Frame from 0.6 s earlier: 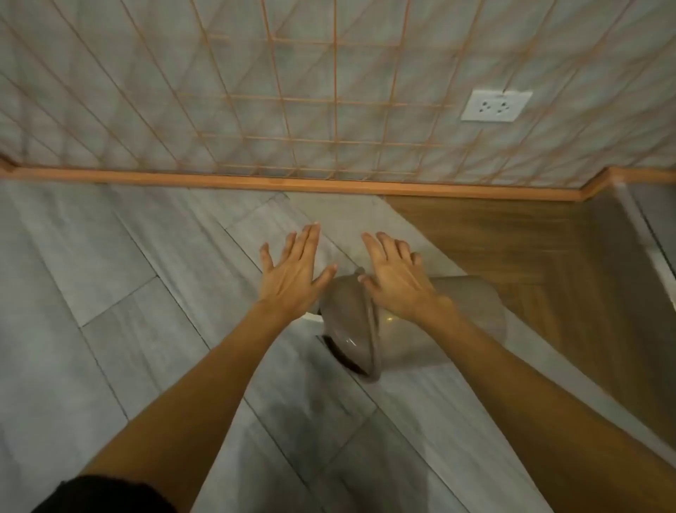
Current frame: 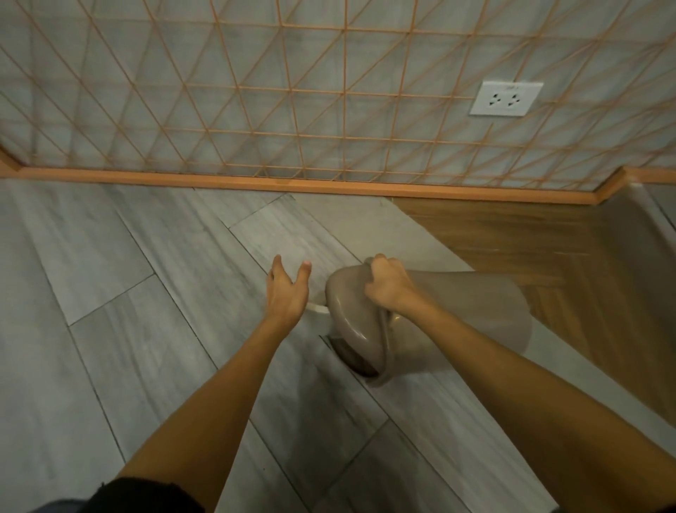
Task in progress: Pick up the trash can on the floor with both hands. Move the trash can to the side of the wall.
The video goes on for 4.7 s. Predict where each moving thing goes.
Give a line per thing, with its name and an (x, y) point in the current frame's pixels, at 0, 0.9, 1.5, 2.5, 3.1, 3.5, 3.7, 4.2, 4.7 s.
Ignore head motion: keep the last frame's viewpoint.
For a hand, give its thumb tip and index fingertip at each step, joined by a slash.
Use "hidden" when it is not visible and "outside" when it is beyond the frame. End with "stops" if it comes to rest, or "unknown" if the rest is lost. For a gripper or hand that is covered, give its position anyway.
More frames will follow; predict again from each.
taupe trash can with white swing lid: (420, 323) (398, 259) (426, 271) (426, 274) (404, 211) (401, 180) (403, 170) stops
left hand: (307, 259)/(277, 254) (335, 207)/(325, 221) (415, 219)/(363, 203) (403, 328)/(355, 242) (378, 254)/(347, 182) (378, 209)/(357, 151) (379, 195)/(361, 139) (380, 181)/(362, 128) (378, 179)/(340, 129)
right hand: (373, 284)/(375, 267) (445, 215)/(428, 205) (484, 255)/(460, 249) (461, 327)/(493, 234) (435, 250)/(467, 174) (426, 209)/(455, 139) (429, 194)/(457, 129) (434, 180)/(453, 122) (435, 180)/(452, 152)

